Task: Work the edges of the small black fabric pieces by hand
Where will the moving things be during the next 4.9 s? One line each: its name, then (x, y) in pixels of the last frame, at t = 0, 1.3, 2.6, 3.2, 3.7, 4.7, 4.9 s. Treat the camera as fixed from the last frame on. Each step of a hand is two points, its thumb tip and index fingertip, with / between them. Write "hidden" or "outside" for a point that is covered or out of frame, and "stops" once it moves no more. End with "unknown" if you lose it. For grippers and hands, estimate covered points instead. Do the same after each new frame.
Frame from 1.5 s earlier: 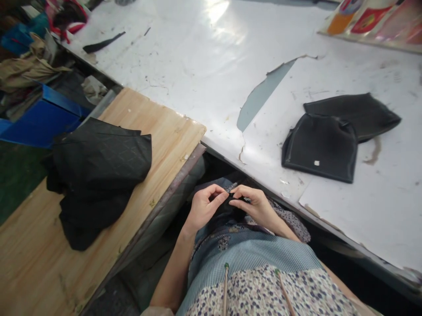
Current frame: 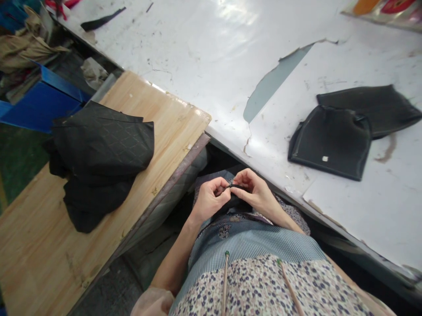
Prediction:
left hand: (230, 189)/(228, 193) (234, 193)/(231, 190) (236, 197)/(226, 196) (231, 191)/(225, 194) (229, 186)/(226, 181) (224, 194)/(221, 184) (224, 194)/(221, 185)

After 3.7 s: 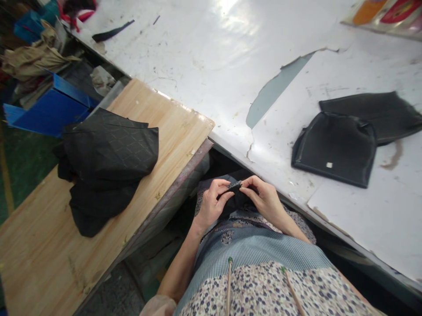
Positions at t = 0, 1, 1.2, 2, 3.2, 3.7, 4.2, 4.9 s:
small black fabric piece: (235, 197) (231, 200) (230, 199) (226, 205) (221, 207) (219, 205) (224, 202) (226, 199)
left hand: (232, 192)/(229, 187) (228, 200)/(224, 190) (227, 201)/(224, 191) (224, 194)/(218, 199) (222, 194)/(218, 200) (210, 190)/(205, 199) (199, 185)/(193, 197) (198, 185)/(195, 199)
right hand: (241, 188)/(243, 190) (238, 190)/(243, 191) (238, 190)/(242, 191) (234, 198)/(240, 199) (224, 189)/(235, 193) (243, 190)/(246, 190) (245, 178)/(247, 181) (247, 165)/(247, 164)

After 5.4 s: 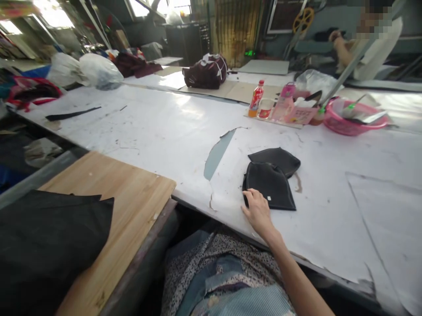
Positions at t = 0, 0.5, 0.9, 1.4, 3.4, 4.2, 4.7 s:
small black fabric piece with white sticker: (269, 185) (260, 193) (223, 225) (205, 239) (202, 252) (198, 258) (197, 261)
right hand: (245, 206)/(242, 196) (245, 204)/(241, 203) (210, 240)/(207, 242) (230, 216)/(231, 214) (212, 221)/(211, 221) (211, 221)/(214, 222) (211, 220)/(217, 225)

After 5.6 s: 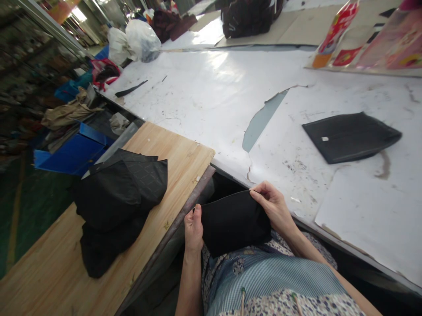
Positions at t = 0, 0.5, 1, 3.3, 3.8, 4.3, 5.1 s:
small black fabric piece with white sticker: (234, 221) (236, 222) (241, 231) hidden hidden (231, 243) (233, 235)
left hand: (197, 204)/(204, 208) (199, 202)/(203, 207) (244, 212)/(239, 216) unknown
right hand: (250, 190)/(254, 195) (252, 192)/(257, 197) (240, 209)/(248, 209) unknown

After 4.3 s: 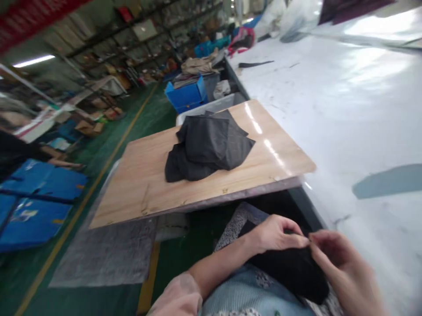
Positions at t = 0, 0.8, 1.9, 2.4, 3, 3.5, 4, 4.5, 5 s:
small black fabric piece with white sticker: (291, 266) (307, 266) (304, 265) (305, 266) (307, 270) (300, 256) (299, 249) (295, 238) (301, 256)
left hand: (315, 246)/(304, 244) (315, 246)/(310, 251) (324, 260)/(308, 253) (329, 264)/(306, 253) (333, 265)/(305, 254) (304, 230)/(285, 231) (292, 217)/(276, 222) (275, 207)/(274, 199) (310, 245)/(294, 243)
right hand: (312, 241)/(314, 240) (320, 270)/(327, 261) (331, 259)/(332, 266) (331, 259)/(331, 265) (329, 260)/(331, 266) (320, 259)/(325, 271) (329, 251)/(327, 262) (321, 235)/(324, 248) (314, 245)/(320, 251)

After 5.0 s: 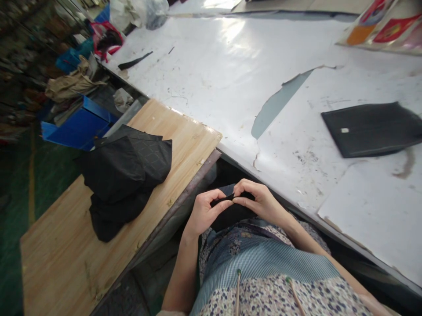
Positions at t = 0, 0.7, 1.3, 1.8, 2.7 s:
left hand: (232, 201)/(226, 206) (236, 208)/(228, 210) (238, 209)/(229, 209) (229, 200)/(221, 210) (233, 205)/(226, 208)
right hand: (233, 199)/(239, 200) (243, 199)/(245, 201) (242, 198)/(245, 199) (245, 200)/(253, 202) (246, 198)/(254, 202)

